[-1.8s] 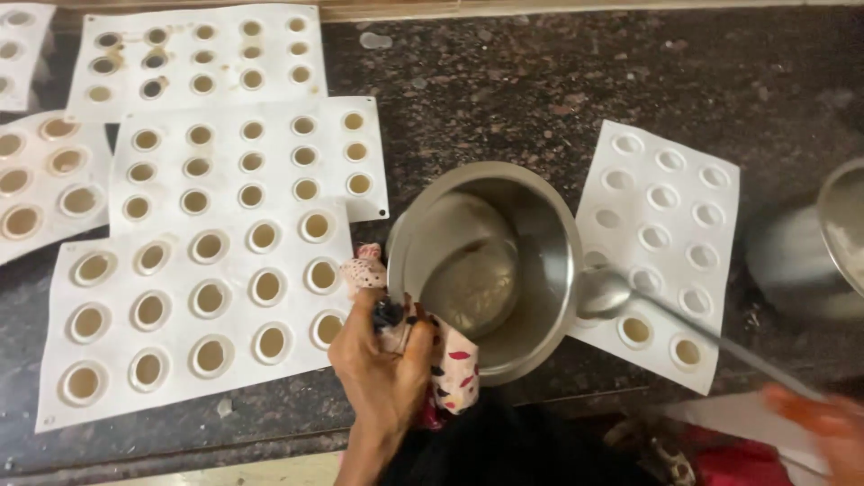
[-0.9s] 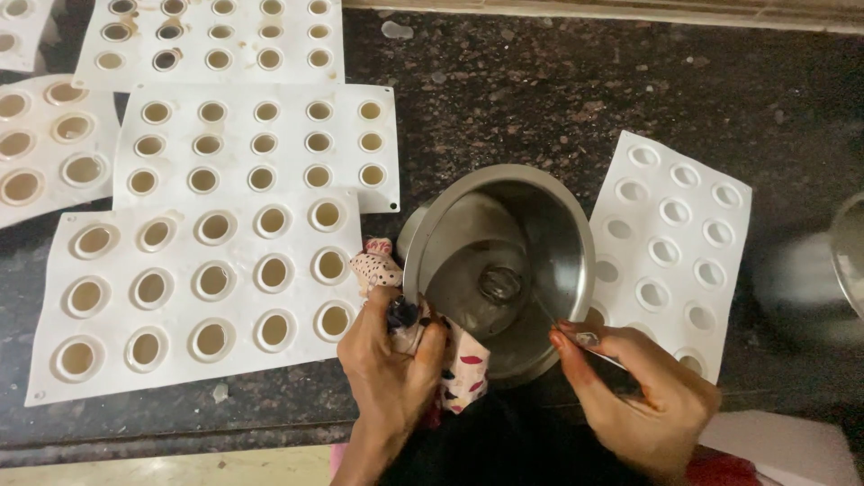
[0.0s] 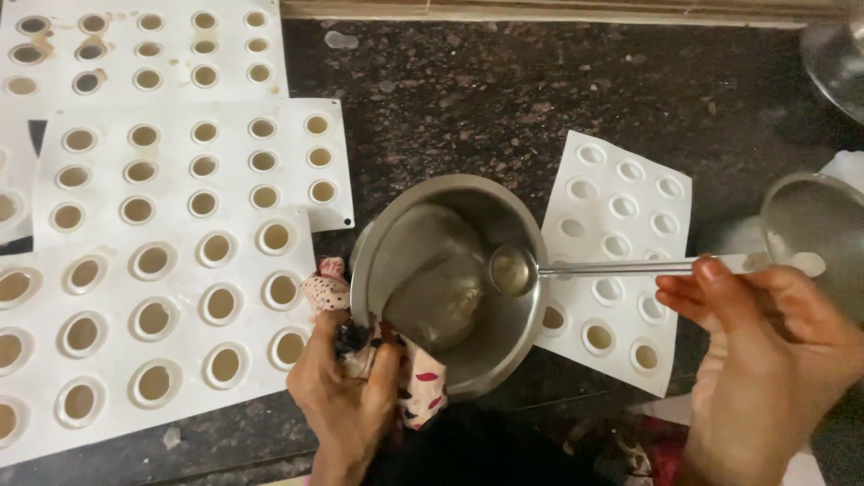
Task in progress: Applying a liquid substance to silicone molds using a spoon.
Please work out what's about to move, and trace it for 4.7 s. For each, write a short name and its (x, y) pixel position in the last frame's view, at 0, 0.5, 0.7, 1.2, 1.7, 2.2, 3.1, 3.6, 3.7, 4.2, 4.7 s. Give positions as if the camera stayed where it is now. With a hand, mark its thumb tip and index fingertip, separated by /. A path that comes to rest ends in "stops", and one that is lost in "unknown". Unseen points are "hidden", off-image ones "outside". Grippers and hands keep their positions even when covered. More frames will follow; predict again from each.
long-handled steel spoon: (614, 267) (690, 255) (677, 260) (662, 264) (646, 276) (617, 296) (649, 286) (506, 327) (497, 323) (501, 318) (580, 290)
right hand: (705, 263)/(705, 273) (792, 267)/(800, 277) (761, 263)/(765, 267) (725, 270)/(728, 285) (693, 302)/(701, 301) (634, 366)/(649, 339) (703, 354)/(694, 356) (542, 350)/(552, 333) (526, 352)/(536, 334) (536, 340)/(543, 334) (658, 299)/(654, 307)

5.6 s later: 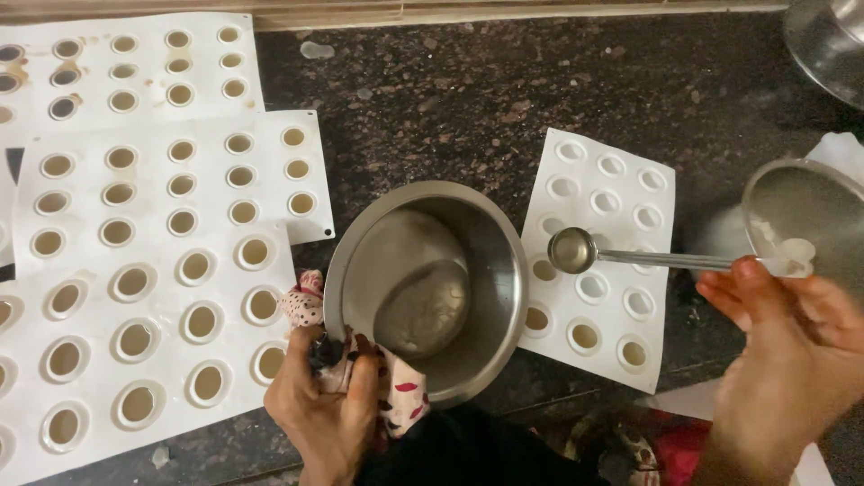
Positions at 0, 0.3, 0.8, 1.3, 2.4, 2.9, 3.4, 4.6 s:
long-handled steel spoon: (670, 261) (651, 260) (632, 268) (611, 279) (591, 298) (593, 309) (454, 357) (540, 297)
pink patterned cloth: (367, 364) (366, 363) (365, 362) (364, 362) (356, 376) (350, 375) (354, 376) (354, 369)
left hand: (361, 347)/(331, 326) (358, 349)/(329, 325) (357, 345)/(329, 329) (357, 346)/(329, 335) (352, 359)/(322, 336) (348, 359)/(319, 336) (351, 359)/(322, 335) (353, 355)/(325, 344)
right hand: (752, 268)/(756, 279) (719, 265)/(716, 279) (685, 288)/(689, 298) (649, 321)/(659, 318) (615, 378)/(621, 358) (594, 358)/(593, 354) (488, 382)/(494, 369) (615, 288)/(613, 294)

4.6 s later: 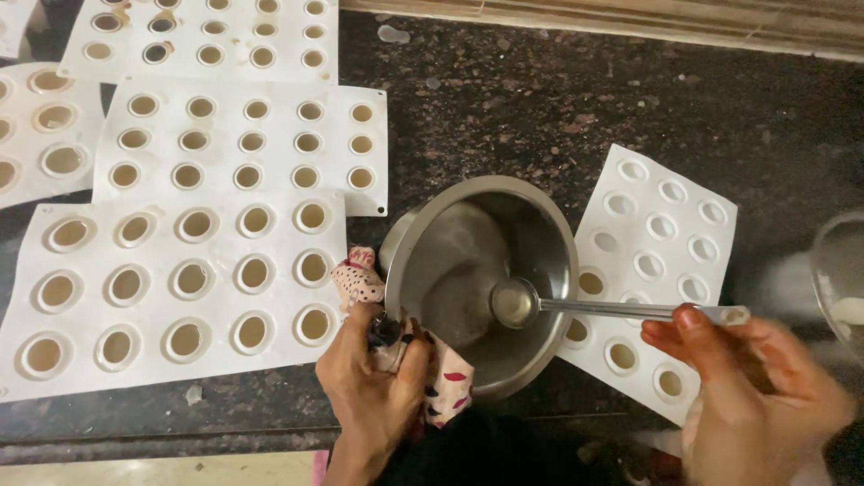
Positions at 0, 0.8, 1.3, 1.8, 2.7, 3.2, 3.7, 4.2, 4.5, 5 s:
round steel pot: (481, 286) (481, 288) (478, 286) (476, 285) (485, 293) (489, 300) (499, 306) (486, 306) (489, 302) (482, 295)
long-handled steel spoon: (607, 309) (800, 318) (767, 314) (745, 330) (702, 351) (718, 324) (572, 334) (532, 334) (551, 315) (644, 299)
pink patterned cloth: (414, 346) (421, 351) (416, 350) (416, 349) (420, 357) (419, 357) (432, 366) (424, 370) stops
left hand: (415, 333)/(391, 317) (418, 332)/(393, 319) (411, 331)/(388, 316) (411, 329)/(385, 313) (417, 329)/(388, 306) (419, 338)/(396, 310) (429, 350)/(406, 329) (428, 354)/(402, 334) (431, 353)/(404, 339) (425, 347)/(398, 331)
right hand: (691, 313)/(688, 318) outside (848, 338)/(850, 347) (810, 380)/(808, 391) (682, 420)/(703, 410) (790, 403)/(761, 389) (599, 367)/(614, 346) (560, 365)/(568, 347) (603, 326)/(605, 323) (728, 299)/(729, 305)

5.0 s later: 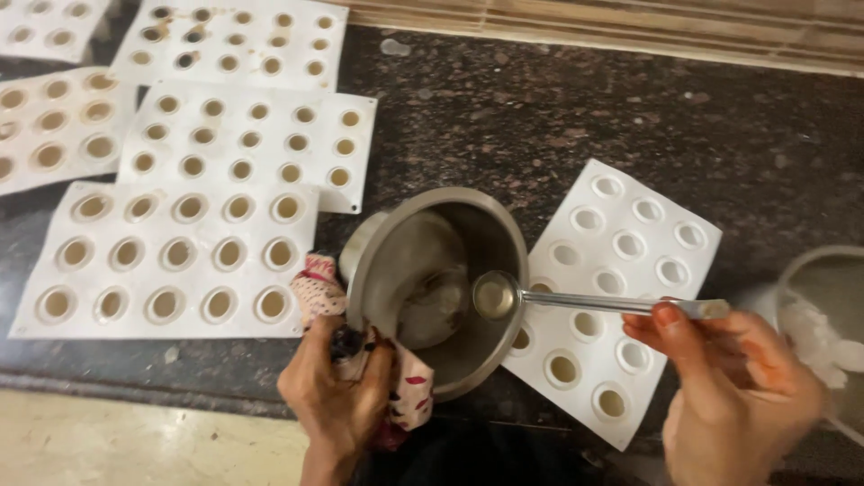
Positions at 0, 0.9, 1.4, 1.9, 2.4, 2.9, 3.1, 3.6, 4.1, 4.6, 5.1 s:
round steel pot: (437, 292) (443, 283) (444, 286) (446, 287) (452, 288) (458, 287) stops
long-handled steel spoon: (591, 302) (730, 317) (701, 339) (690, 351) (673, 356) (653, 367) (651, 367) (661, 340) (485, 348) (481, 340) (700, 336)
pink patterned cloth: (374, 354) (386, 352) (385, 353) (389, 353) (393, 353) (396, 349) (398, 346) (398, 344) (393, 344) (391, 343) (399, 345)
left hand: (379, 337)/(352, 319) (384, 321)/(359, 315) (384, 327)/(359, 317) (388, 326)/(364, 320) (391, 330)/(366, 318) (395, 325)/(370, 315) (399, 325)/(374, 316) (403, 329)/(378, 308) (401, 337)/(373, 318) (401, 339)/(372, 318) (407, 328)/(381, 316)
right hand: (674, 306)/(675, 312) (814, 334)/(816, 342) (762, 381)/(772, 381) (731, 425)/(750, 400) (710, 449)/(720, 430) outside/(670, 459) outside/(668, 458) (744, 426)/(723, 400) (508, 384)/(517, 370) (521, 376)/(526, 367) (806, 374)/(793, 391)

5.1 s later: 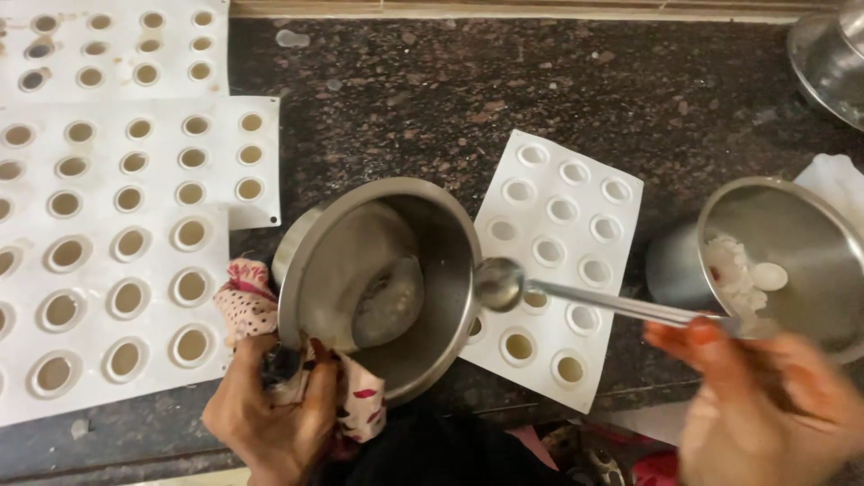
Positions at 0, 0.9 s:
left hand: (321, 343)/(288, 336) (305, 332)/(274, 334)
right hand: (697, 325)/(688, 343) (647, 365)/(657, 347)

